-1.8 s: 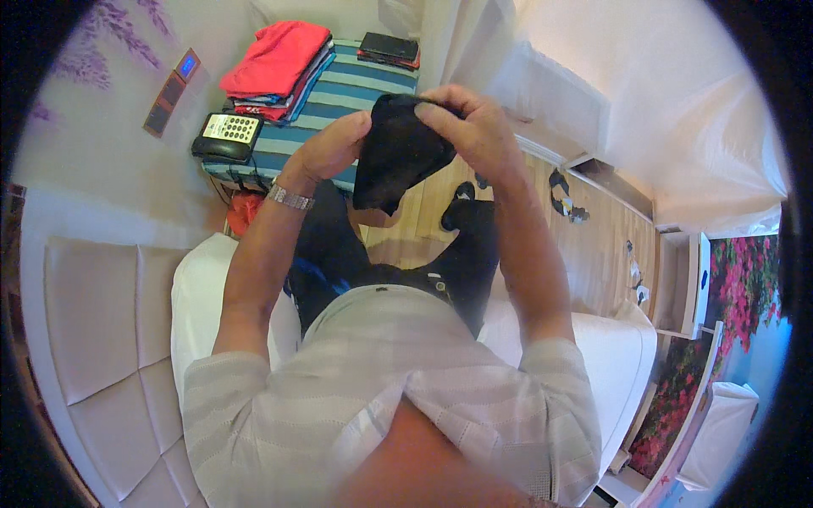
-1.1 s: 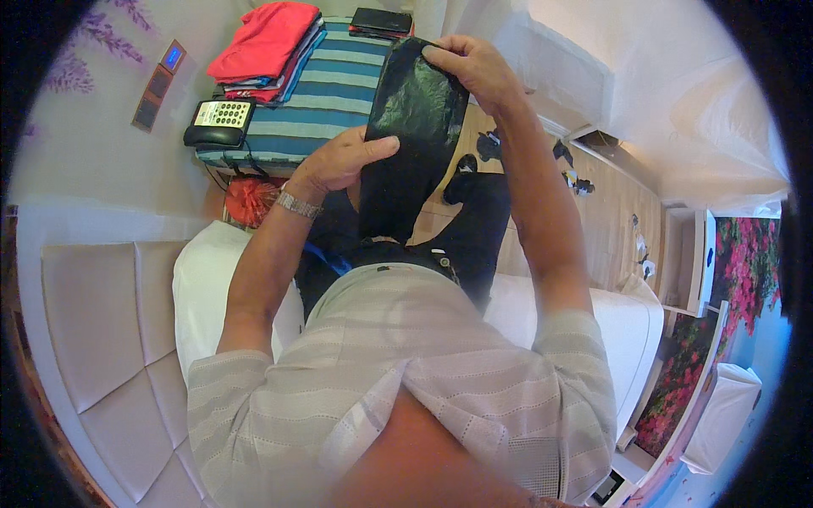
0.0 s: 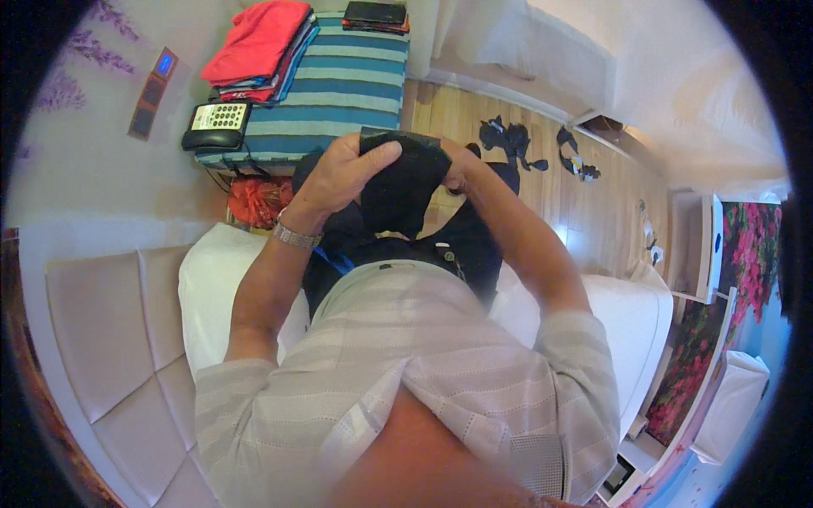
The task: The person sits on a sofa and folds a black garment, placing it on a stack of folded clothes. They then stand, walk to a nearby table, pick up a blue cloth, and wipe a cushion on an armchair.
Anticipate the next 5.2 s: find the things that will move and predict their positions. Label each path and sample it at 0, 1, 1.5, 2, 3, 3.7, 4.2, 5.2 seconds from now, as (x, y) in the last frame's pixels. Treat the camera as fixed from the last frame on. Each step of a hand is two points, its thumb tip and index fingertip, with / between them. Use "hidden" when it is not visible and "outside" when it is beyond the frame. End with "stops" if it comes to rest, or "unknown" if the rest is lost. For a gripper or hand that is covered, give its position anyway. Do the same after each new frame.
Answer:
black garment: (400, 180) (418, 160) (413, 151) (392, 134) (362, 107) (372, 114) (374, 121) (375, 125)
left hand: (395, 151)/(406, 152) (435, 131)/(424, 120) (410, 111)/(404, 95) (373, 86)/(380, 83) (323, 73)/(341, 63) (328, 66)/(354, 55) (337, 68)/(352, 65) (358, 80)/(362, 79)
right hand: (402, 152)/(391, 150) (420, 131)/(385, 137) (404, 144)/(374, 145) (440, 94)/(430, 96) (418, 162)/(414, 161) (392, 109)/(414, 71) (381, 76)/(405, 41) (386, 67)/(385, 72)

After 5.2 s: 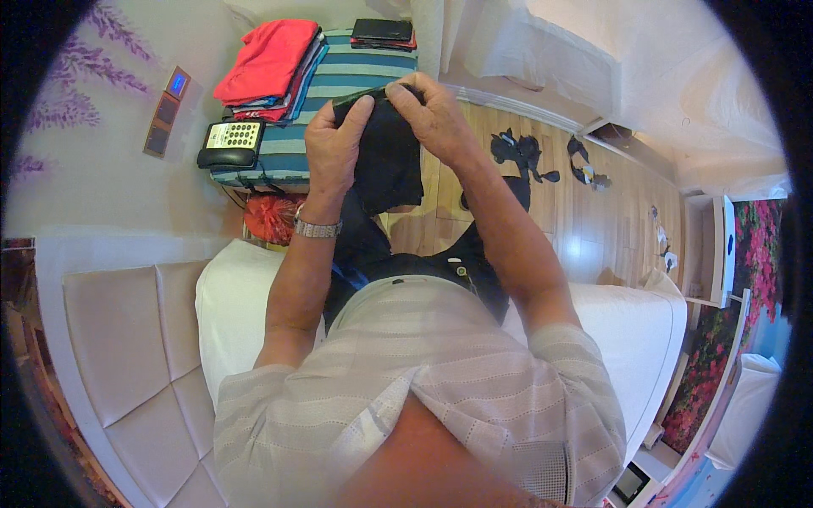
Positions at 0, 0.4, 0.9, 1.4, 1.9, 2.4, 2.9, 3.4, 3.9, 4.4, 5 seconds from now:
black garment: (384, 146) (390, 147) (386, 148) (402, 130) (395, 113) (397, 137) (398, 167) (392, 164) (403, 168) stops
left hand: (365, 103)/(369, 101) (348, 96)/(351, 101) (360, 101)/(364, 99) (393, 129)/(401, 130) (365, 118)/(373, 117) (362, 143)/(378, 106) (371, 171)/(391, 144) (372, 152)/(381, 146) (383, 150)/(395, 147) (382, 150)/(395, 153) (384, 154)/(396, 158)
right hand: (391, 88)/(391, 92) (402, 83)/(400, 94) (393, 109)/(391, 109) (418, 89)/(418, 92) (407, 114)/(403, 116) (405, 129)/(393, 133) (402, 143)/(393, 148) (429, 137)/(427, 129) (431, 129)/(434, 111) (407, 140)/(412, 125) (404, 140)/(414, 119)

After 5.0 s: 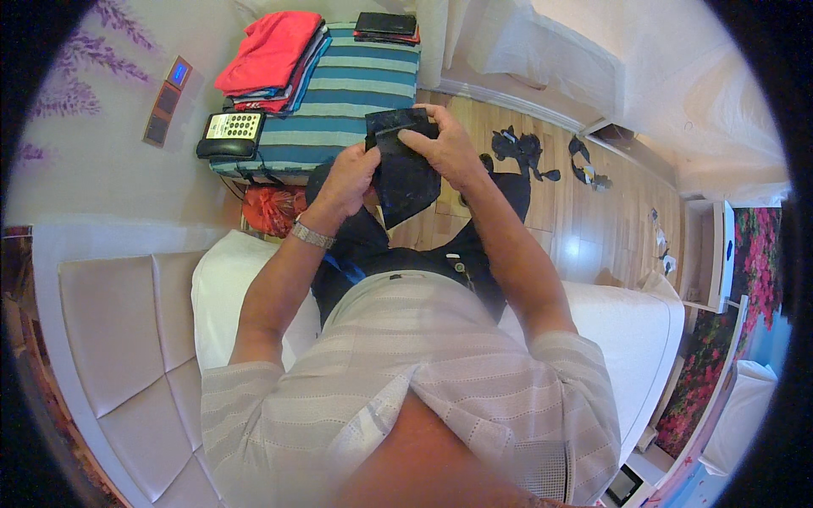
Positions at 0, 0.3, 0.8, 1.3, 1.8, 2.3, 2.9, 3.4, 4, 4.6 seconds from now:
black garment: (404, 166) (406, 169) (407, 168) (416, 184) (410, 164) (396, 156) (393, 153) (383, 99) (385, 23) (388, 25)
left hand: (385, 147)/(396, 151) (382, 143)/(397, 150) (402, 165)/(406, 162) (406, 186)/(411, 185) (389, 184)/(393, 183) (375, 157)/(382, 150) (372, 154)/(373, 156) (355, 97)/(356, 109) (364, 20)/(358, 29) (364, 17)/(353, 13)
right hand: (405, 133)/(416, 112) (410, 130)/(414, 120) (409, 129)/(420, 111) (404, 153)/(402, 142) (417, 113)/(418, 111) (425, 107)/(427, 107) (427, 129)/(425, 130) (413, 89)/(416, 95) (406, 20)/(411, 28) (417, 27)/(431, 25)

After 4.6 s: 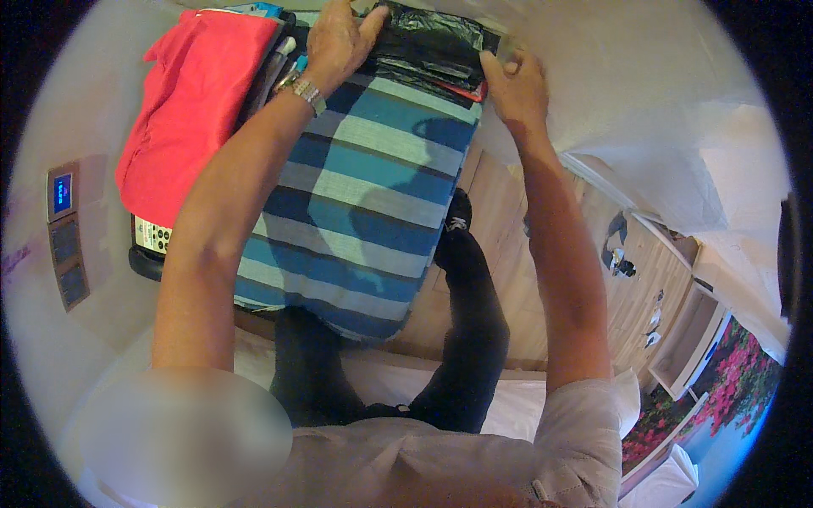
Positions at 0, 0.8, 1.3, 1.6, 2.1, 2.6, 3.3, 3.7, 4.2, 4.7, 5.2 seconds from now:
black garment: (429, 44) (435, 62) stops
left hand: (384, 13)/outside (419, 61)/(424, 28) unknown
right hand: (486, 56)/(512, 53) (433, 71)/(449, 41) (431, 73)/(447, 44) (431, 72)/(446, 44) (427, 108)/(443, 73) (476, 317)/(491, 302) (496, 349)/(502, 343) (492, 374)/(500, 370) (468, 389)/(475, 383) (473, 387)/(478, 381) (488, 389)/(492, 377)

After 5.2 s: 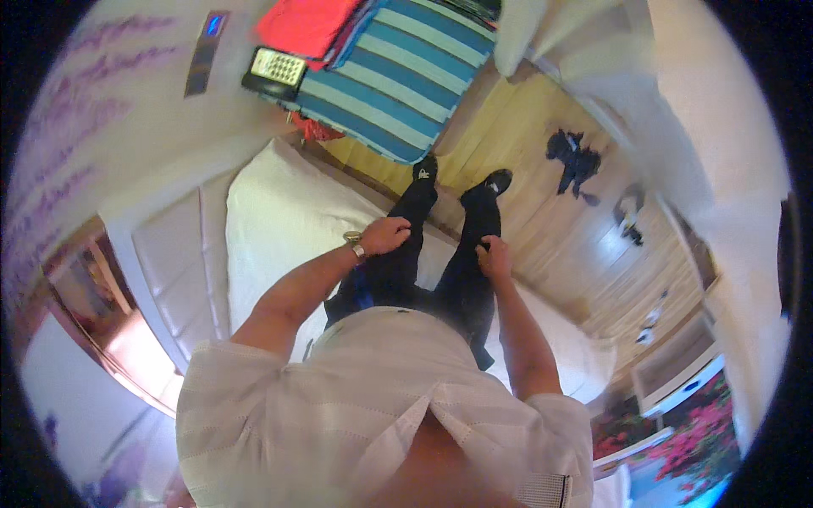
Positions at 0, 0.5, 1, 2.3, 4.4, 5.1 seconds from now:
left hand: (407, 234)/(407, 226) (357, 265)/(354, 268) (411, 224)/(409, 226) (605, 179)/(594, 168) (698, 345)/(697, 342) (689, 369)/(688, 365)
right hand: (478, 248)/(485, 240) (501, 225)/(503, 217) (556, 308)/(558, 307) (547, 318)/(545, 317) (623, 378)/(622, 377) (614, 400)/(614, 398)

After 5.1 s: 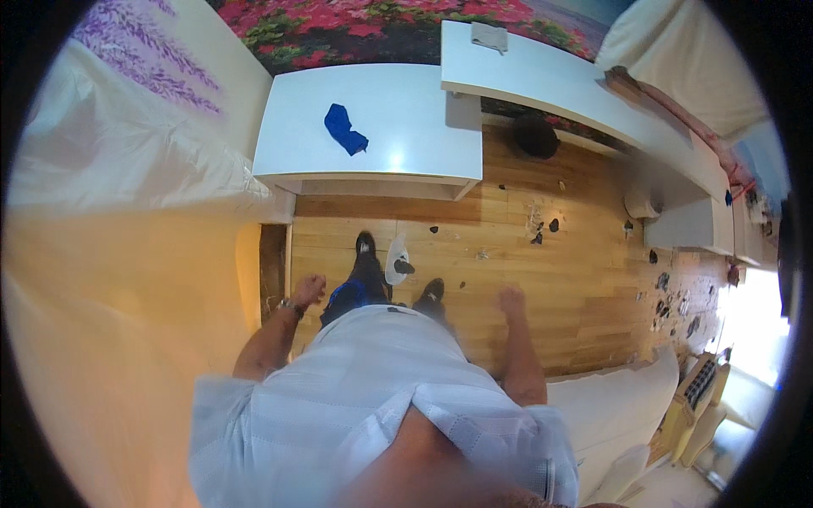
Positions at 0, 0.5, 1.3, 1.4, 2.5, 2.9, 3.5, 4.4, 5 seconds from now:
blue cloth: (343, 131) (343, 131) (369, 133) (387, 131) (543, 144) (523, 119) (556, 143) (567, 91) (501, 74)
left hand: (323, 275)/(324, 285) (345, 153)/(345, 161) (367, 140)/(362, 139) (378, 137)/(378, 135) (504, 142)/(498, 138) (497, 96)/(495, 102) (552, 115)/(550, 118) (497, 83)/(516, 103) (487, 81)/(508, 92)
right hand: (494, 291)/(493, 289) (450, 263)/(450, 264) (422, 177)/(431, 172) (421, 161)/(434, 153) (552, 154)/(552, 148) (543, 118)/(537, 111) (584, 179)/(573, 177) (573, 98)/(561, 86) (486, 82)/(494, 69)

